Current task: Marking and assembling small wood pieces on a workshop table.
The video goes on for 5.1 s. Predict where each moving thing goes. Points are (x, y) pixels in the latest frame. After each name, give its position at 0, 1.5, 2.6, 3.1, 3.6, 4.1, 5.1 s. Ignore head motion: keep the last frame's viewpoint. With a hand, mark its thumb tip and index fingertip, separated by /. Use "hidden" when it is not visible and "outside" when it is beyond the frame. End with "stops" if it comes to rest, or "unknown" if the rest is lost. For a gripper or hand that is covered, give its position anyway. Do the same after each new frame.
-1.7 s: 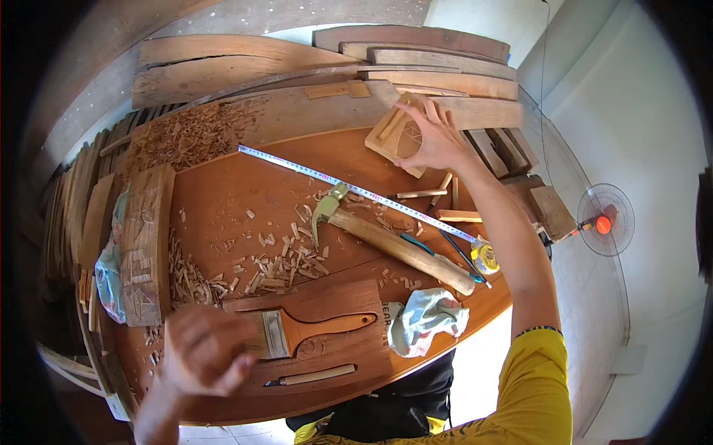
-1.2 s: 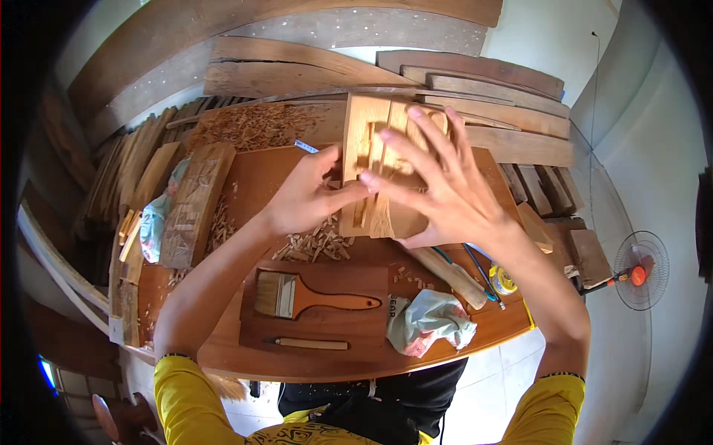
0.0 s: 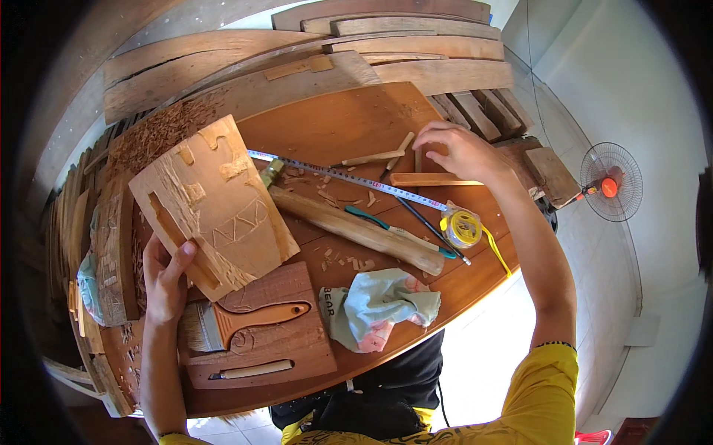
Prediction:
light carved wood block with slot: (214, 207) (202, 186) (201, 181) (193, 174) (188, 177) (184, 178) (180, 177)
wood-handled carving chisel: (418, 160) (187, 216) (179, 214) stops
left hand: (186, 245)/(185, 222) (184, 227)/(193, 196) (184, 226)/(193, 199) (183, 225)/(183, 195) (183, 225)/(177, 194) (184, 226)/(173, 194) (187, 230)/(169, 198)
right hand: (428, 154)/(420, 149) (209, 236)/(192, 227) (199, 245)/(193, 234) (205, 239)/(214, 232) stops

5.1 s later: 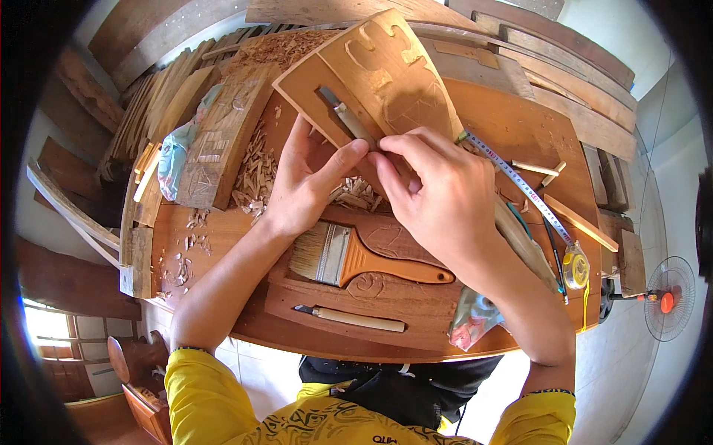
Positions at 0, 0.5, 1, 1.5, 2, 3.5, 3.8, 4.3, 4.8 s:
light carved wood block with slot: (372, 91) (379, 94) (387, 124) (393, 121) (386, 110) (228, 219) (225, 238) (249, 331) (273, 319)
reddish wood block with inset brush and knife: (362, 284) (362, 284) (362, 284) (362, 284) (362, 284) (391, 215) (379, 247) (394, 250) (394, 250)
wood-handled carving chisel: (352, 123) (343, 128) (356, 153) (360, 148) (345, 129) (212, 233) (210, 250) hidden hidden
left hand: (357, 145)/(343, 105) (354, 142)/(344, 111) (357, 142)/(332, 97) (376, 158)/(339, 88) (363, 132)/(330, 64) (221, 241)/(178, 197) (220, 254)/(177, 211) (247, 329)/(257, 325) (272, 327)/(253, 340)
right hand: (379, 162)/(390, 160) (367, 165)/(383, 159) (408, 136)/(421, 89) (417, 137)/(429, 84) (425, 120)/(438, 77) (377, 274)/(436, 211) (345, 293)/(387, 228) (304, 387)/(318, 298) (328, 364)/(341, 306)

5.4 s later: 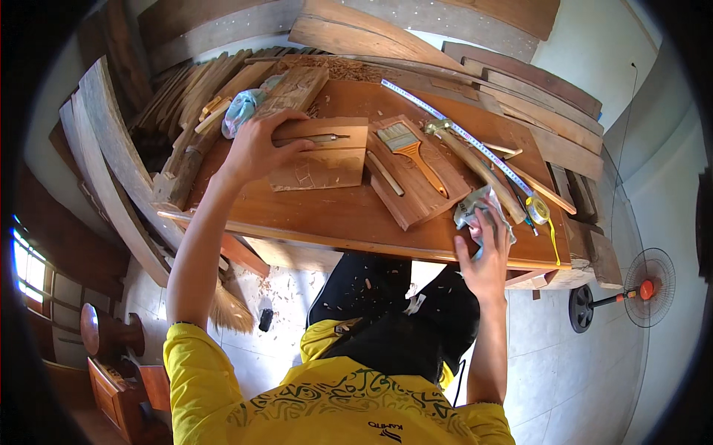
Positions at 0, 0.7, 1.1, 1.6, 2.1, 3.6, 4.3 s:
light blue and pink cloth: (481, 214) (506, 134) (496, 136) stops
wood-handled carving chisel: (317, 139) (310, 143) (313, 145) (308, 145) stops
long light brown plank: (239, 87) (239, 87) (239, 87) (239, 87) (239, 87) (239, 87) (221, 102)
left hand: (308, 145)/(301, 119) (315, 154)/(304, 120) (322, 169)/(306, 123) (310, 177)/(302, 122) (321, 171)/(290, 89) (187, 160)/(183, 158) (207, 152)/(204, 147)
right hand: (465, 240)/(478, 215) (511, 118)/(512, 105) (465, 167)/(473, 135) (414, 206)/(434, 164) (420, 206)/(436, 169) stops

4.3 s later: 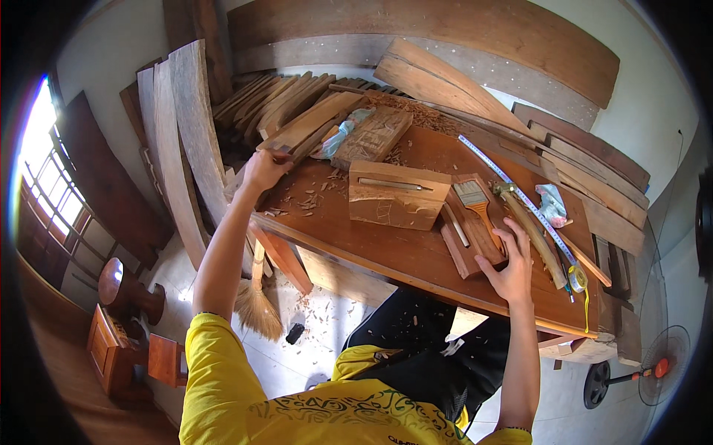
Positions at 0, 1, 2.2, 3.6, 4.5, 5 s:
light carved wood block with slot: (397, 196) (397, 196) (397, 196) (397, 196) (364, 169) (393, 150)
reddish wood block with inset brush and knife: (472, 225) (474, 224) (487, 223) stops
small gray-brown rectangular board: hidden (231, 192) (533, 299) (518, 287) (514, 294) (534, 311)
wood-handled carving chisel: (393, 185) (393, 185) (393, 185) (393, 185) (364, 156) (392, 141)
left hand: (289, 163)/(285, 158) (227, 218)/(221, 180) (485, 290)/(492, 257) (474, 286)/(474, 241) (363, 176)/(345, 147) (399, 159)/(380, 124)
right hand: (479, 260)/(496, 233) (467, 256)/(491, 230) (505, 317)/(523, 276) (501, 304)/(514, 282) (505, 309)/(514, 288) (524, 326)/(533, 307)

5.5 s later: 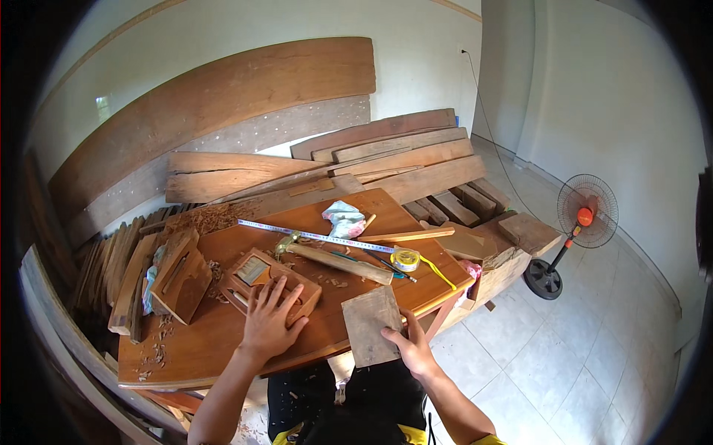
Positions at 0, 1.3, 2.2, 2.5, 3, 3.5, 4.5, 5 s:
reddish wood block with inset brush and knife: (270, 289) (247, 274) stops
light blue and pink cloth: (344, 220) (345, 222) (350, 215) (355, 214) (327, 231) (327, 246) stops
small gray-brown rectangular board: (373, 326) (315, 309) stops
wood-handled carving chisel: hidden hidden (347, 231) (335, 251) (308, 300) (309, 319) stops
wood-handled carving chisel: hidden hidden (367, 235) (364, 236) (357, 238) (325, 298) (326, 312) (325, 308)
left hand: (304, 321)/(300, 288) (302, 344)/(299, 304) (334, 232)/(336, 227) (344, 230)/(343, 227) (296, 304)/(306, 293) (297, 334)/(313, 316) (314, 359)/(313, 316) (313, 356)/(309, 311)
right hand: (381, 331)/(391, 311) (371, 228)/(361, 221) (362, 209)/(359, 207) (376, 236)/(368, 231) (371, 245)/(365, 237) (342, 319)/(328, 300) (341, 341)/(320, 305) (342, 339)/(321, 303)

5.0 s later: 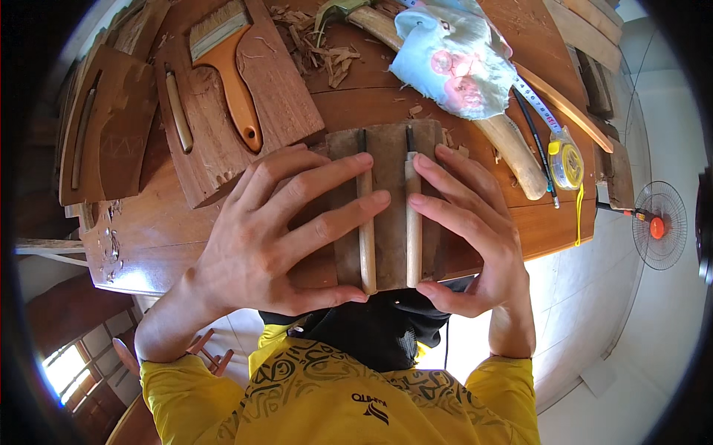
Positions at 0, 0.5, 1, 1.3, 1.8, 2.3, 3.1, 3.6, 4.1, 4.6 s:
small gray-brown rectangular board: (388, 206) (388, 206) (388, 206) (388, 206) (388, 206) (383, 201) (407, 173) (340, 208) (334, 233) (377, 238)
wood-handled carving chisel: (367, 217) (366, 216) (368, 220) (369, 222) (385, 213) hidden hidden (504, 133) (496, 139) (426, 200)
wood-handled carving chisel: (413, 214) (412, 215) (414, 216) (408, 223) (411, 201) (430, 179) (531, 142) (517, 155) (515, 168) (471, 232)
right hand: (417, 277)/(409, 200) (413, 281)/(409, 203) (409, 283)/(411, 201) (402, 284)/(406, 223) (417, 245)/(440, 233) (423, 165)/(445, 175) (499, 147)/(491, 143) (482, 157)/(471, 153) (484, 160)/(476, 153) (448, 235)/(460, 216)

